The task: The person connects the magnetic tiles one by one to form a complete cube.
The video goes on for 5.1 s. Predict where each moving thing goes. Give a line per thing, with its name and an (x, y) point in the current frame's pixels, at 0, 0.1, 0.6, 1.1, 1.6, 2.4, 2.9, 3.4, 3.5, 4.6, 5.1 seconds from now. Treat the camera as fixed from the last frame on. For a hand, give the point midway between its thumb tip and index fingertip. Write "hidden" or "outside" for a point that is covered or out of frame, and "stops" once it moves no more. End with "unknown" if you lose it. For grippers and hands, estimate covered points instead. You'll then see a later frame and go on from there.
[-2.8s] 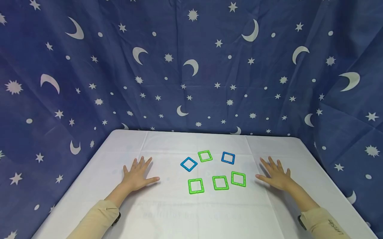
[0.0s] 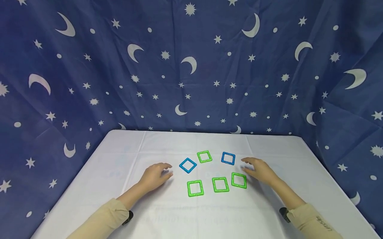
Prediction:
green square magnetic tile: (195, 189) (195, 189) (195, 189) (195, 189) (195, 188) (198, 189) (200, 190) (203, 189) (204, 190) stops
left hand: (172, 171) (174, 171) (183, 178) (189, 186) (191, 189) (194, 190) (195, 189) (199, 190) stops
right hand: (242, 165) (239, 166) (229, 171) (219, 176) (216, 182) (216, 186) (216, 181) (217, 181) (216, 182) (212, 186) (212, 184)

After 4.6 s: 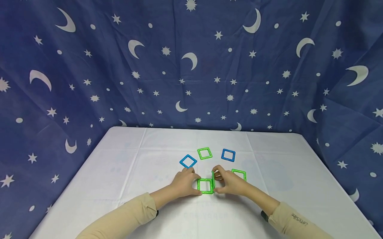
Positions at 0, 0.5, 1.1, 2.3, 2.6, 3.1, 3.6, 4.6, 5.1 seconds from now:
left hand: (201, 187) (201, 187) (201, 187) (190, 164) (191, 160) (191, 160) (190, 164) (190, 161) (194, 161)

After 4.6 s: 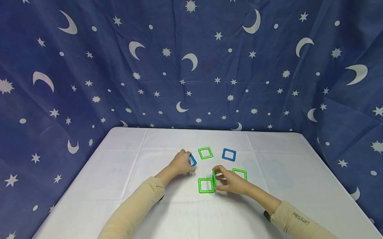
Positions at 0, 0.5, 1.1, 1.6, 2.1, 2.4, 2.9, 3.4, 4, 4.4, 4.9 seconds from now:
green square magnetic tile: (214, 181) (214, 180) (213, 179) (213, 178) (213, 178) (213, 178) (212, 177) (210, 176) (203, 176) stops
blue square magnetic tile: (191, 160) (193, 160) (201, 166) (205, 171) (203, 172) (203, 173) (202, 173) (200, 174) (193, 180) stops
left hand: (191, 161) (195, 161) (201, 167) (205, 171) (204, 171) (203, 171) (202, 170) (200, 174) (194, 180) stops
right hand: (212, 179) (212, 178) (212, 176) (211, 176) (211, 175) (211, 176) (212, 174) (210, 174) (202, 175) stops

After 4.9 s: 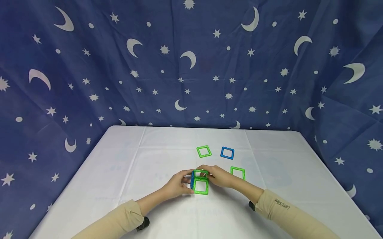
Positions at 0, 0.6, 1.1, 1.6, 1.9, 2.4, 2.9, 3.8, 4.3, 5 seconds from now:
green square magnetic tile: (238, 174) (238, 174) (238, 174) (238, 174) (238, 174) (238, 174) (237, 173) (237, 173) (235, 172) (224, 172)
right hand: (200, 173) (204, 173) (212, 170) (219, 170) (225, 169) (230, 170) (233, 173) (232, 175) (230, 174) (219, 170)

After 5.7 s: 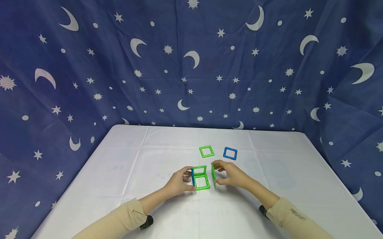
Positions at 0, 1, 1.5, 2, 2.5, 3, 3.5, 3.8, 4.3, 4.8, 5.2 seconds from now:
green square magnetic tile: (199, 171) (200, 170) (200, 170) (200, 169) (200, 170) (198, 170) (194, 171) (192, 173) (190, 176) stops
blue square magnetic tile: (193, 177) (193, 177) (193, 176) (193, 176) (193, 176) (193, 179) (194, 183) (196, 184) stops
green square magnetic tile: (214, 174) (208, 175) (208, 175) (208, 175) (208, 175) (207, 174) (204, 171) (202, 169) (198, 170) stops
right hand: (212, 173) (207, 174) (206, 174) (206, 174) (207, 174) (206, 172) (204, 169) (201, 168) (199, 168) stops

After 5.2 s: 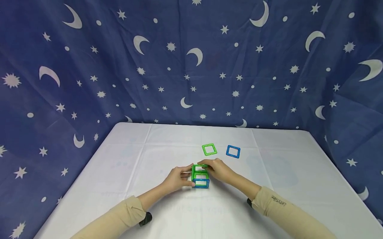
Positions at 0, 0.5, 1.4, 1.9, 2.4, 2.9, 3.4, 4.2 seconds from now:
right hand: (201, 167) (201, 168) (200, 173) (199, 174) (194, 170) (193, 170) (192, 169) (198, 166)

